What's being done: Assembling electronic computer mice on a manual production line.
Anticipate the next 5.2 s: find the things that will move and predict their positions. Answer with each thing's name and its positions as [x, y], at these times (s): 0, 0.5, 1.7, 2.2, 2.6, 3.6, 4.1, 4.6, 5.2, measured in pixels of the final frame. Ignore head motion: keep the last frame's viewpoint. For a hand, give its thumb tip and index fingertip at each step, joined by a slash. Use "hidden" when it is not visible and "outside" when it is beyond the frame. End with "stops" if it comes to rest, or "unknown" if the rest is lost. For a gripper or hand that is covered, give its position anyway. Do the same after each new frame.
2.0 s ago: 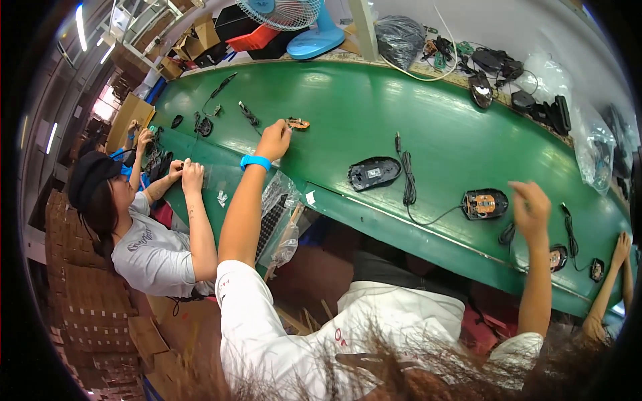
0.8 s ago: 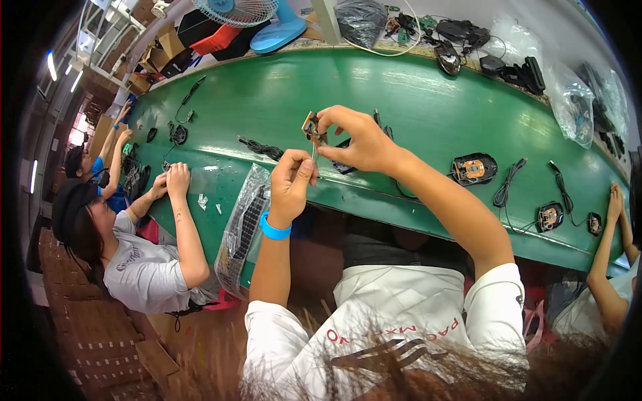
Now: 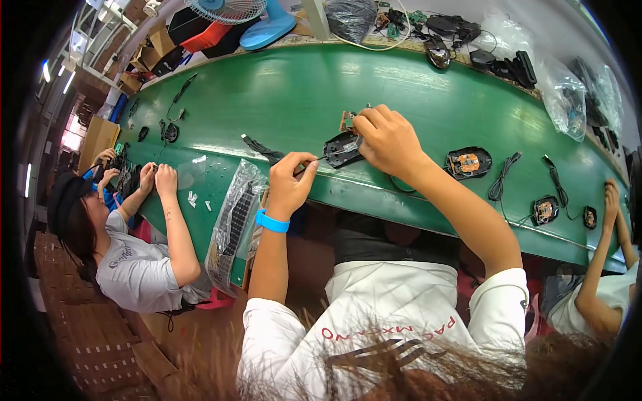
orange circuit board with USB cable: [348, 122] [346, 135] [353, 139] [355, 140] [362, 141] [365, 149] [369, 155] [376, 159] [376, 159]
black mouse bottom shell: [344, 149] [344, 149] [344, 149] [344, 149] [351, 151] [358, 151] [363, 153] [374, 153] [382, 156]
left hand: [314, 164]/[312, 159] [321, 162]/[318, 162] [333, 162]/[328, 163] [335, 165]/[329, 164] [362, 177]/[354, 158] [369, 179]/[370, 161] [365, 185]/[368, 167] [361, 186]/[364, 162] [360, 184]/[361, 156]
right hand: [366, 140]/[359, 126] [364, 151]/[357, 138] [371, 150]/[363, 141] [372, 150]/[364, 140] [378, 146]/[368, 138] [392, 154]/[373, 150] [394, 161]/[378, 157] [400, 173]/[384, 162] [398, 181]/[385, 162]

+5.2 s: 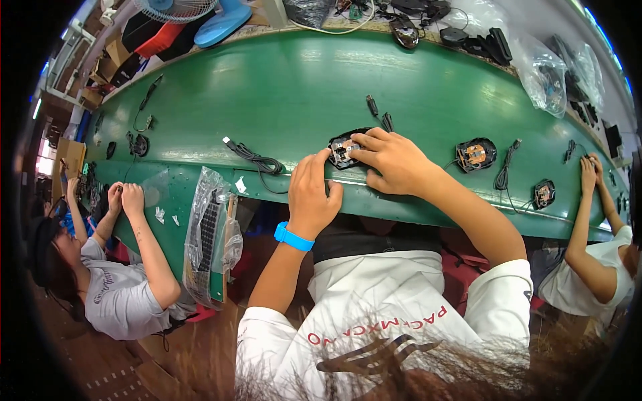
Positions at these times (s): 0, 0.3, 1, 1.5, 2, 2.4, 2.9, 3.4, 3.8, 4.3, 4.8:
orange circuit board with USB cable: [345, 151] [356, 148] [361, 150] [363, 150] [370, 148] [363, 138] [369, 135] [376, 138] [377, 137] [399, 137] [399, 137]
black mouse bottom shell: [351, 149] [361, 147] [364, 148] [366, 149] [373, 148] [369, 138] [376, 135] [382, 138] [384, 138] [405, 138] [405, 138]
left hand: [330, 179]/[329, 150] [339, 170]/[350, 146] [343, 173]/[361, 154] [344, 176]/[363, 159] [356, 169]/[367, 156] [348, 154]/[359, 142] [381, 179]/[394, 169] [357, 159]/[372, 146] [349, 159]/[363, 146] [425, 234]/[412, 230] [442, 251]/[434, 243]
right hand: [372, 172]/[355, 153] [374, 172]/[355, 152] [390, 167]/[374, 149] [388, 175]/[373, 161] [396, 167]/[383, 156] [453, 144]/[447, 133] [460, 132]/[457, 121] [465, 133]/[461, 121] [461, 134]/[459, 124] [458, 137]/[457, 128] [445, 145]/[446, 139]

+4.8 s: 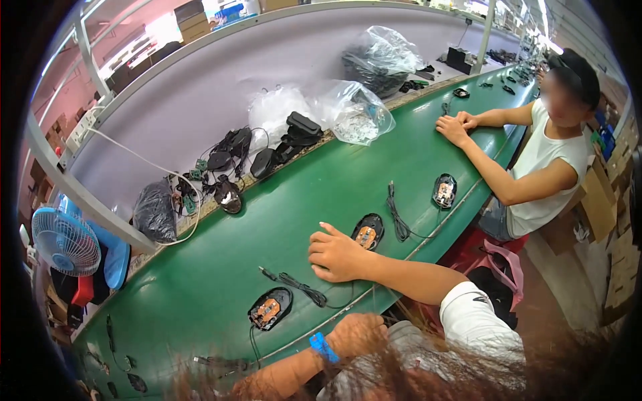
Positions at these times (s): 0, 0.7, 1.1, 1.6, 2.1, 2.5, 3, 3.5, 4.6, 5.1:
left hand: [385, 333]/[372, 335] [395, 314]/[386, 316] [371, 332]/[359, 344] [265, 368]/[252, 364] [247, 357]/[238, 353] [241, 364]/[236, 360] [256, 369]/[253, 367] [344, 347]/[343, 345] [365, 320]/[360, 308] [349, 317]/[347, 308]
right hand: [316, 266]/[313, 260] [327, 254]/[321, 248] [323, 253]/[318, 246] [326, 256]/[322, 247] [326, 252]/[323, 245] [330, 248]/[327, 241] [333, 244]/[327, 236] [331, 241]/[317, 225] [333, 240]/[319, 221] [339, 229]/[326, 217]

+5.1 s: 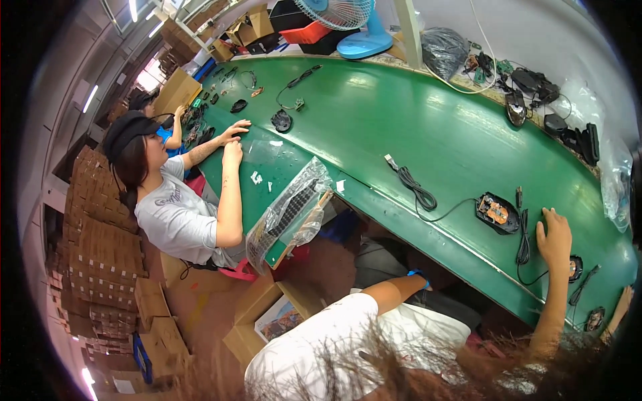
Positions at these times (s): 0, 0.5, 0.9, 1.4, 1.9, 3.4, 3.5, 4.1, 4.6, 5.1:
left hand: [453, 276]/[459, 271] [447, 272]/[450, 270] [441, 285]/[442, 283] [438, 298]/[441, 291] [451, 283]/[459, 270] [463, 324]/[462, 316] [464, 327]/[464, 318] [461, 340]/[466, 335] [468, 337]/[470, 333] [472, 339]/[474, 333]
right hand: [543, 229]/[547, 211] [543, 249]/[545, 232] [544, 257]/[546, 240] [544, 241]/[549, 225] [540, 229]/[543, 219] [554, 230]/[559, 215] [552, 227]/[557, 208] [555, 203]/[566, 184] [591, 198]/[597, 183] [610, 200]/[616, 196]

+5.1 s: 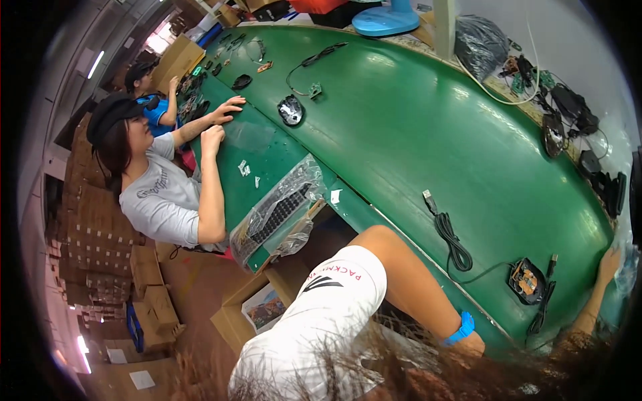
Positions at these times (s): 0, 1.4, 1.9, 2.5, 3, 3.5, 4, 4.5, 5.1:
small clear plastic lens: hidden [615, 256] [550, 247] [533, 227] [533, 219] [532, 221] [534, 223] [534, 226] [548, 217]
left hand: [449, 370]/[453, 363] [439, 362]/[443, 360] stops
right hand: [617, 249]/[624, 247] [616, 257]/[622, 249] [550, 250]/[556, 245] [536, 226]/[540, 223] [536, 214]/[538, 213] [536, 214]/[539, 213] [541, 213]/[543, 214] [544, 217]/[544, 216] [553, 217]/[554, 213]

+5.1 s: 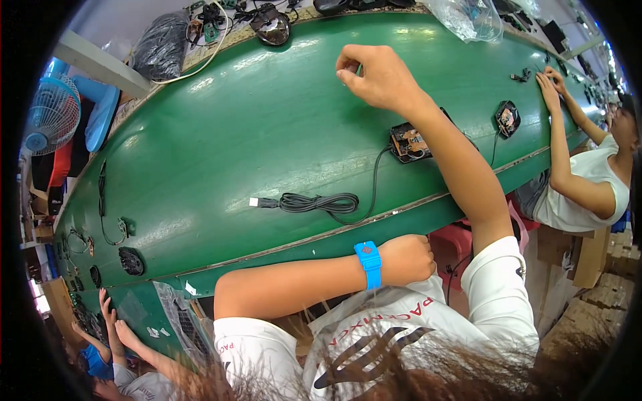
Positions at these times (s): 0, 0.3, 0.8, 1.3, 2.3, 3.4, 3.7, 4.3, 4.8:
black mouse bottom shell: [131, 261] [131, 261] [131, 261] [131, 261] [131, 261] [131, 261] [136, 253] [202, 200] [242, 168]
left hand: [415, 270]/[416, 264] [415, 271]/[415, 265] [413, 269]/[413, 263] [412, 269]/[412, 262] [438, 255]/[438, 248] [327, 217]/[319, 218] [153, 234]/[136, 233] [255, 194]/[230, 170] [246, 168]/[230, 131]
right hand: [345, 74]/[344, 70] [354, 91]/[354, 86] [352, 98]/[345, 91] [352, 107]/[339, 102] [381, 102]/[371, 86] [368, 89]/[361, 81] [364, 89]/[355, 80] [369, 91]/[362, 83] [375, 96]/[367, 86]

